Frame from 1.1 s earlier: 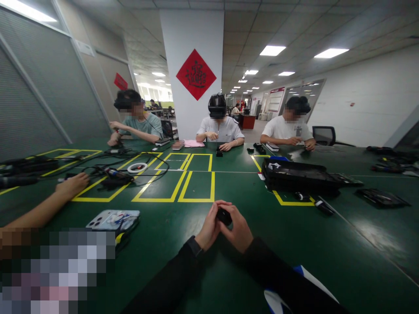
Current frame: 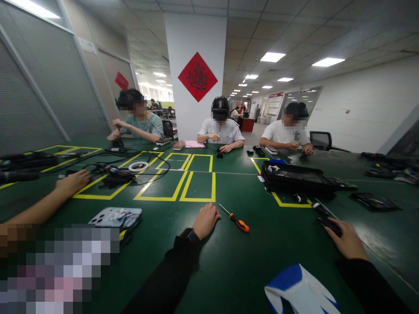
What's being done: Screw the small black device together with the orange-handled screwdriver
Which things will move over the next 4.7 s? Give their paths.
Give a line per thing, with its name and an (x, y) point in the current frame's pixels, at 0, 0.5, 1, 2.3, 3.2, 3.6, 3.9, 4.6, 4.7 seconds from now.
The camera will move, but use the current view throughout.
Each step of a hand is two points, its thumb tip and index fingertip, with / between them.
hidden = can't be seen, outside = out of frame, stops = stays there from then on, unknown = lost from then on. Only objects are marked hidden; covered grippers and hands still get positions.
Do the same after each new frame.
small black device: (331, 227) (342, 228) (342, 228) (335, 223) (323, 224) (295, 216) (253, 208) (193, 200) (193, 200)
left hand: (220, 215)/(218, 216) (228, 216)/(226, 213) (234, 219)/(232, 217) (238, 232)/(241, 214) unknown
right hand: (326, 227)/(328, 219) (306, 223)/(305, 214) (237, 220)/(234, 221) (339, 223)/(337, 220) (318, 228)/(321, 217) (292, 221)/(293, 208) (250, 212)/(250, 200) (291, 204)/(293, 202) (304, 207)/(309, 202)

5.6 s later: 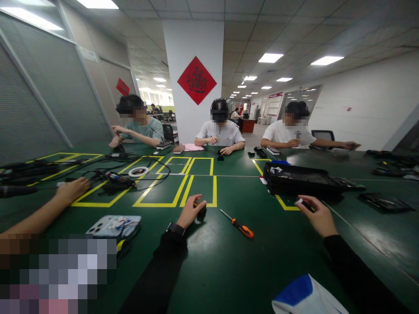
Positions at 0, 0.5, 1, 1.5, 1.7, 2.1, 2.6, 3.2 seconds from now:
small black device with white label: (306, 205) (230, 224) (228, 225) (229, 218) (228, 219) (217, 212) (217, 210) (215, 209)
left hand: (204, 203)/(202, 196) (207, 211)/(203, 202) (219, 208)/(218, 200) (229, 217)/(230, 208) (229, 217)/(232, 216) (219, 209)/(222, 209) (218, 207)/(220, 204) (220, 207)/(220, 203)
right hand: (298, 205)/(299, 198) (226, 234)/(224, 220) (224, 237)/(223, 220) (222, 231)/(218, 217) (224, 232)/(222, 215) (241, 224)/(240, 223) (242, 221)/(238, 224) (240, 223)/(239, 219)

